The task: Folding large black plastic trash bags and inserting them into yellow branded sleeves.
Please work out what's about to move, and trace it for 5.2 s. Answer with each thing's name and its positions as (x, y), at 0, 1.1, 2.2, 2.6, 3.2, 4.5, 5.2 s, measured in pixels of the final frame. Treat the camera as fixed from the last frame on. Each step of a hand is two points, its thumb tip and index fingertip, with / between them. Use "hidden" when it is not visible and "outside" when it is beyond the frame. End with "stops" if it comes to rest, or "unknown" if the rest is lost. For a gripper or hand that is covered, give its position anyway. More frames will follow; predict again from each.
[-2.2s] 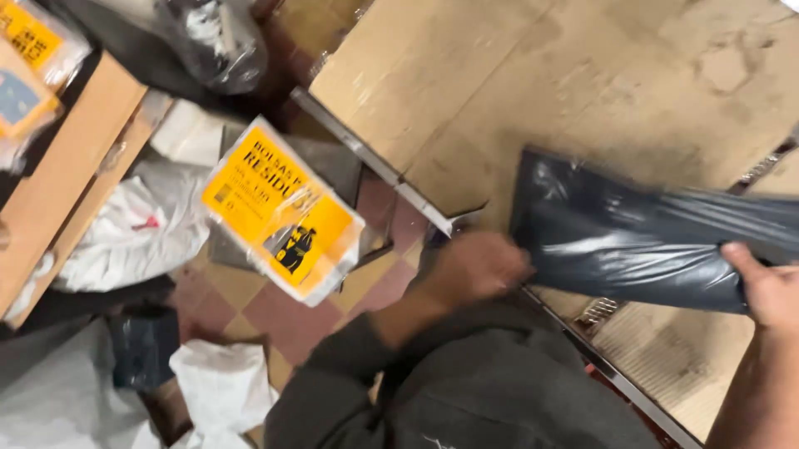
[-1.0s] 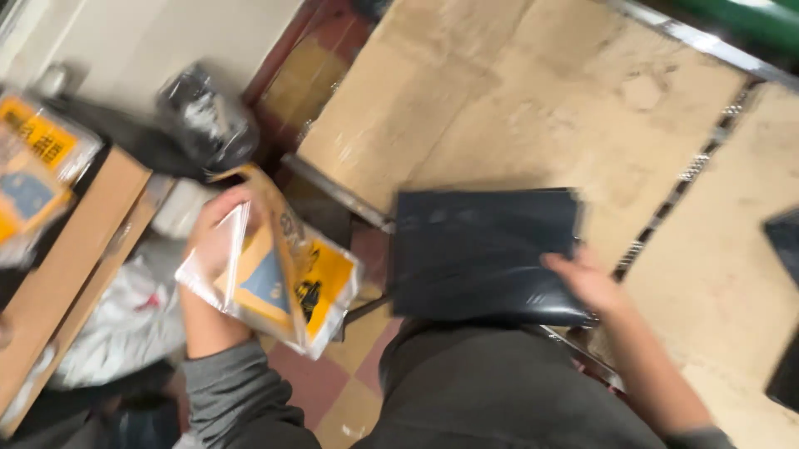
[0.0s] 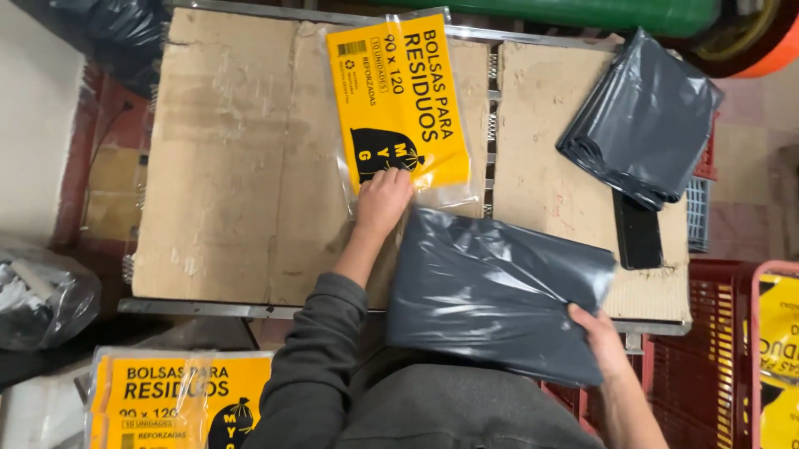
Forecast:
folded black trash bags: (499, 293) (417, 265) outside hidden hidden hidden hidden
large black trash bags: hidden hidden hidden hidden (447, 126) (407, 134) (425, 110)
yellow branded sleeve: (397, 110) (406, 152) outside outside stops
left hand: (409, 187)/(402, 184) (348, 252)/(358, 230) unknown
right hand: (571, 306)/(570, 301) (472, 232)/(480, 230) outside (665, 298)/(719, 283) (617, 296)/(616, 298) (561, 178)/(583, 167) (583, 33)/(588, 26)

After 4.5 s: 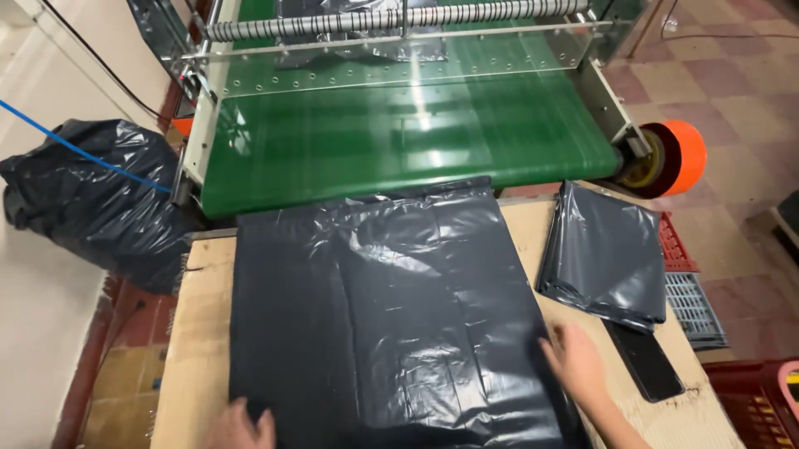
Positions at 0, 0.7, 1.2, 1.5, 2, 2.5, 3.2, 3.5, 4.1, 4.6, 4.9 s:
large black trash bags: (393, 324) (405, 302) (397, 358) (362, 346) (355, 369) (362, 372) (437, 387) (478, 361) (510, 367) (559, 353) (547, 422)
yellow branded sleeve: hidden hidden hidden (381, 375) (381, 375) (381, 375) (381, 375) (381, 375) (381, 375) (355, 343) (335, 316)
right hand: (542, 340)/(558, 326) (516, 219)/(518, 213) (500, 246)/(488, 233) (513, 254)/(516, 253) (456, 383)/(454, 361) (458, 339)/(472, 302) outside (498, 414)/(470, 412) (574, 355)/(589, 324) (626, 361)/(618, 347) (620, 423)/(612, 408)

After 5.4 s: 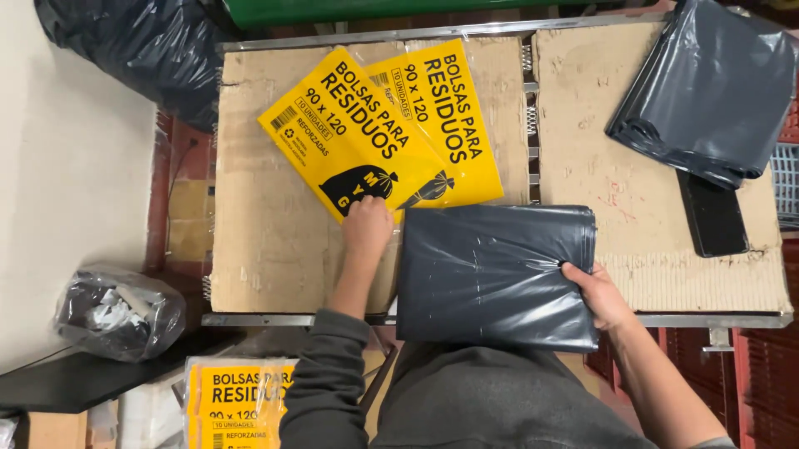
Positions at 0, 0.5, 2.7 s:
large black trash bags: (497, 277) (479, 266) outside
yellow branded sleeve: (350, 137) (339, 143) outside
left hand: (389, 212)/(383, 212) (373, 220)/(367, 217) (383, 231)/(385, 232)
right hand: (564, 266)/(560, 261) (544, 254)/(542, 248) outside

